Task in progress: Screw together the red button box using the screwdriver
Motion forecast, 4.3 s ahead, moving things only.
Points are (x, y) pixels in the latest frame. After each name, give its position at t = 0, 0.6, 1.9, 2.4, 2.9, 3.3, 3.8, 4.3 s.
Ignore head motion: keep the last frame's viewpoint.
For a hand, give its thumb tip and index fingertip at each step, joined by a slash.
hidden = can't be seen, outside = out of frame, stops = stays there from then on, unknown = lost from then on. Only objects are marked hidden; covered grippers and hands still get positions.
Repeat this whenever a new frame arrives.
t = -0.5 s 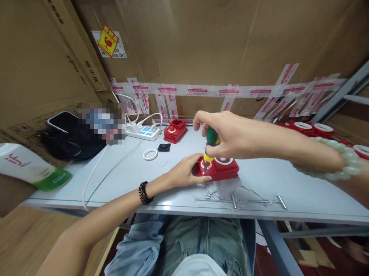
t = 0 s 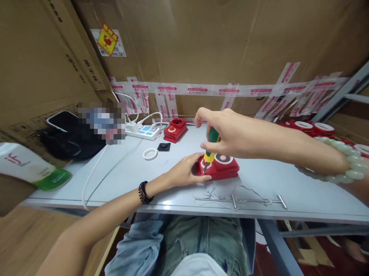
green and yellow screwdriver: (211, 147) (218, 143) (278, 118) (262, 150) (254, 161) (254, 158) (256, 155) (255, 155)
red button box lid: (218, 166) (219, 164) (221, 163) (212, 148) (196, 147) (198, 151) (201, 152) (196, 152)
white plastic ring: (224, 159) (226, 158) (225, 156) (213, 139) (200, 139) (200, 146) (203, 144) (199, 145)
black square pad with pink button: (224, 159) (224, 159) (224, 159) (224, 159) (223, 159) (225, 152) (229, 145) (227, 146)
left hand: (212, 179)/(208, 161) (210, 178)/(207, 165) (219, 179)/(214, 150) (209, 161)/(204, 139) (197, 154)/(191, 139) (199, 156)/(198, 140) (205, 154)/(205, 156) (162, 151)/(164, 153)
right hand: (208, 147)/(199, 131) (218, 139)/(205, 122) (278, 93)/(287, 82) (235, 133)/(238, 132) (222, 151)/(223, 150) (226, 147)/(227, 146) (228, 139)/(232, 138) (227, 139)/(230, 139)

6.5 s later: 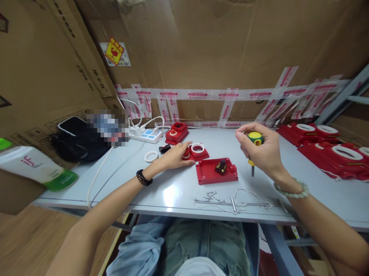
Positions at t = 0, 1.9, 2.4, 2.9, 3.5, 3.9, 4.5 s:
green and yellow screwdriver: (254, 150) (248, 179) (237, 152) (243, 151) (240, 149) (236, 152) (236, 153)
red button box lid: (195, 153) (232, 153) (220, 152) (225, 146) (223, 146) (217, 153) (216, 154)
white plastic ring: (197, 147) (221, 155) (216, 153) (212, 152) (211, 153) (205, 156) (205, 158)
left hand: (195, 162)/(192, 144) (224, 176)/(231, 138) (209, 137)/(212, 157) (215, 165)/(215, 142) (213, 168)/(215, 145) (200, 141)/(207, 149) (203, 146)/(208, 161)
right hand: (234, 134)/(237, 136) (244, 145)/(232, 166) (218, 169)/(226, 122) (223, 172)/(228, 120) (221, 173)/(227, 121) (218, 177)/(221, 125) (218, 180)/(220, 125)

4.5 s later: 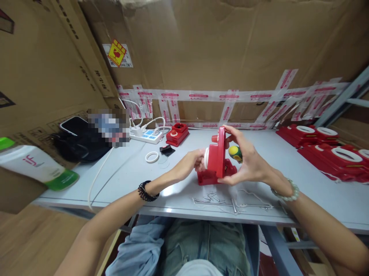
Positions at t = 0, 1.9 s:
green and yellow screwdriver: (236, 154) (260, 152)
red button box lid: (217, 155) (228, 152)
white plastic ring: (206, 158) (154, 154)
left hand: (204, 146)/(208, 162) (231, 173)/(232, 139)
right hand: (218, 180)/(222, 126) (263, 133)/(240, 117)

